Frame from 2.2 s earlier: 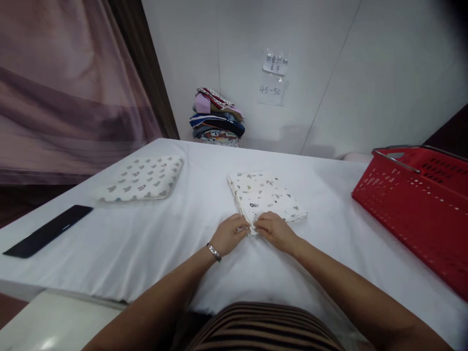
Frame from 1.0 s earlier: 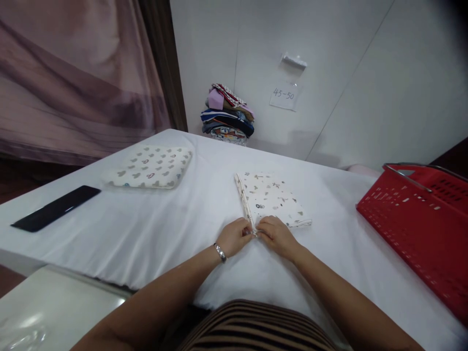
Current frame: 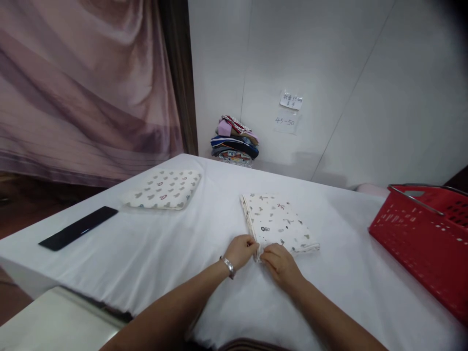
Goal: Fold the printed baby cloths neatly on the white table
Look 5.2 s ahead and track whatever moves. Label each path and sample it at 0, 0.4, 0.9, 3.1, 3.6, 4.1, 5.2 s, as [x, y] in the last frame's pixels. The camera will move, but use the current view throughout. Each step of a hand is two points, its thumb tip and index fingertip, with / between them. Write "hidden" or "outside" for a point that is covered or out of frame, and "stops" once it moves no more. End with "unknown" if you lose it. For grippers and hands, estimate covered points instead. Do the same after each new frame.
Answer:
white cloth with small animal print: [279, 222] [279, 223] [280, 223] [285, 240] [298, 249] [299, 250] [297, 259]
left hand: [257, 244]/[255, 250] [255, 222]/[252, 227] [253, 214]/[249, 218] [260, 218]/[252, 213] [274, 225]/[268, 221] unknown
right hand: [265, 258]/[260, 261] [268, 262]/[259, 261] [268, 264]/[259, 261] [305, 228]/[304, 226] [320, 239]/[318, 238] [324, 241]/[321, 238] [301, 233]/[299, 231]

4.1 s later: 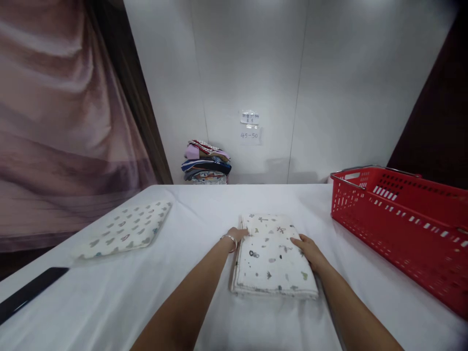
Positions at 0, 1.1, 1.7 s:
white cloth with small animal print: [272, 254] [265, 265] [276, 261]
right hand: [290, 239]/[290, 237] [265, 238]/[264, 236] [262, 248]/[266, 237]

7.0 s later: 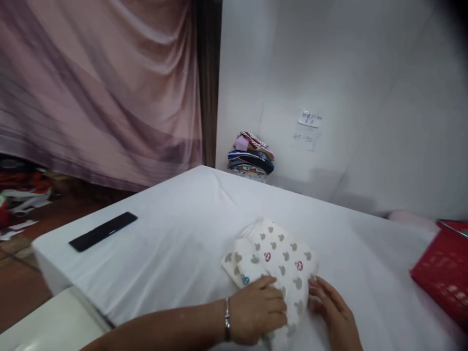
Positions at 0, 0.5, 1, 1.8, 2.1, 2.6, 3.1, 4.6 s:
white cloth with gray mushroom print: [272, 268] [284, 284] [299, 292] [333, 301] [320, 266] [267, 265] [269, 264] [275, 270]
left hand: [273, 317]/[282, 316] [236, 273]/[230, 246] outside [272, 256]/[265, 243] [246, 210]/[244, 200] [217, 223]/[211, 218] [246, 225]/[248, 218] [265, 301]/[265, 299]
right hand: [318, 293]/[315, 282] [318, 291]/[312, 283] [357, 287]/[329, 279] [418, 306]/[409, 294] [414, 312]/[411, 298] [350, 283]/[346, 275] [312, 251]/[312, 239] [328, 321]/[322, 327]

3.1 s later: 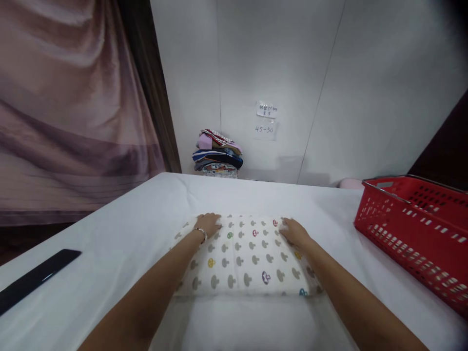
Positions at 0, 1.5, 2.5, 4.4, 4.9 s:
white cloth with gray mushroom print: [246, 255] [242, 257] [246, 260] [272, 248] [267, 259]
left hand: [220, 225]/[222, 218] [243, 291]/[245, 289] [274, 304]/[273, 285] [210, 255]/[214, 254] unknown
right hand: [283, 231]/[282, 221] [295, 286]/[292, 293] [287, 291]/[285, 294] unknown

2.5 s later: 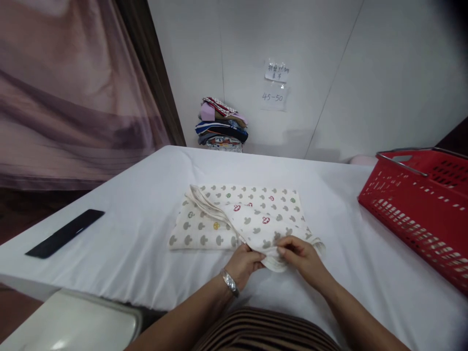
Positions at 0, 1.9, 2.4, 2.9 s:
white cloth with gray mushroom print: [246, 222] [270, 213] [265, 222] [260, 230]
left hand: [269, 257]/[269, 243] [212, 216]/[216, 217] unknown

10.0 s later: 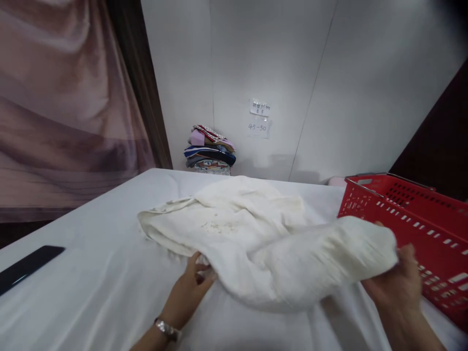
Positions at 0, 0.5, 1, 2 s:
white cloth with gray mushroom print: [256, 239] [252, 231] [230, 234] [228, 236]
left hand: [213, 273]/[202, 251] [176, 245]/[160, 262] [154, 238]/[137, 229] [113, 263]/[119, 264]
right hand: [398, 242]/[376, 227] [413, 263]/[426, 246] [318, 234]/[317, 224] unknown

